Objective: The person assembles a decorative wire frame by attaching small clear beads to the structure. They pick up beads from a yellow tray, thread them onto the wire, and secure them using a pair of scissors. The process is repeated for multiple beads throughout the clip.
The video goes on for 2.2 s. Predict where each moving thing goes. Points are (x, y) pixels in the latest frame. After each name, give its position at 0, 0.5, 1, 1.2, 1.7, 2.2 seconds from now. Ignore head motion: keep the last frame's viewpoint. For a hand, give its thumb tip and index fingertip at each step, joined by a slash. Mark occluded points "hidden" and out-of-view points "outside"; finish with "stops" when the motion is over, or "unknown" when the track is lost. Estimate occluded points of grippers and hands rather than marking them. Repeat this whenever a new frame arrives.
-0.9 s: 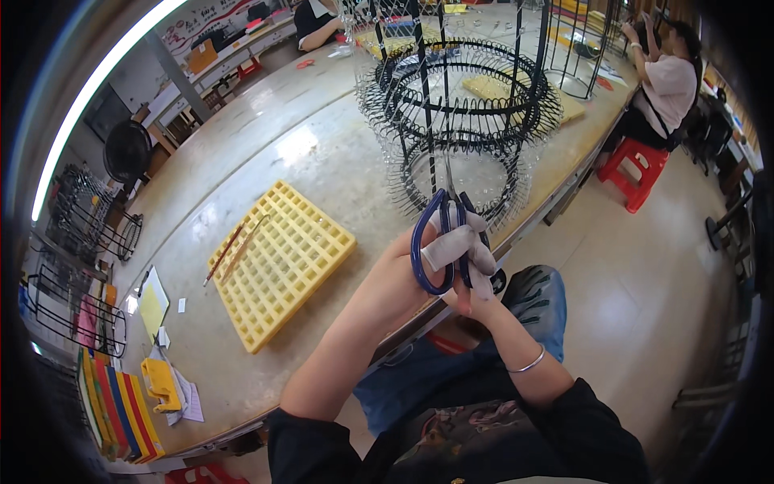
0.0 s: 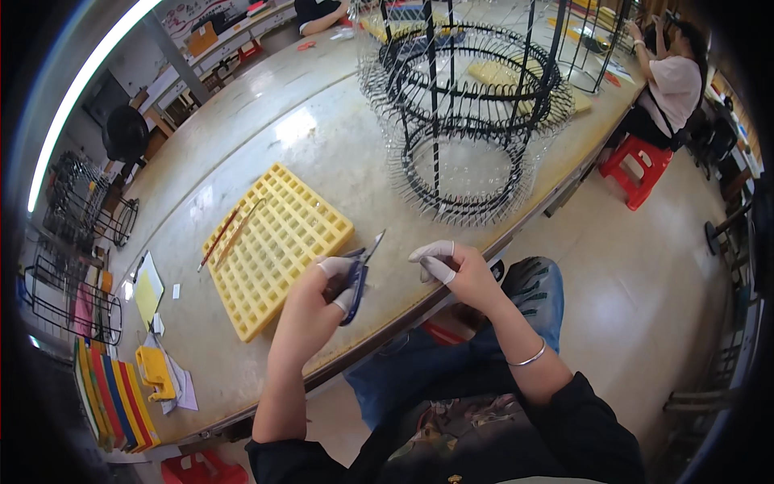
blue-handled scissors: (358, 273) (342, 301) stops
left hand: (361, 291)/(362, 273) (376, 252)/(373, 230) (350, 234)/(357, 223) (244, 217)/(251, 203) (308, 216)/(309, 214) (309, 221)/(310, 219)
right hand: (424, 261)/(414, 259) (430, 282)/(424, 281) (428, 300)/(423, 302) (416, 311)/(408, 309) (429, 291)/(421, 283) (428, 294)/(417, 285)

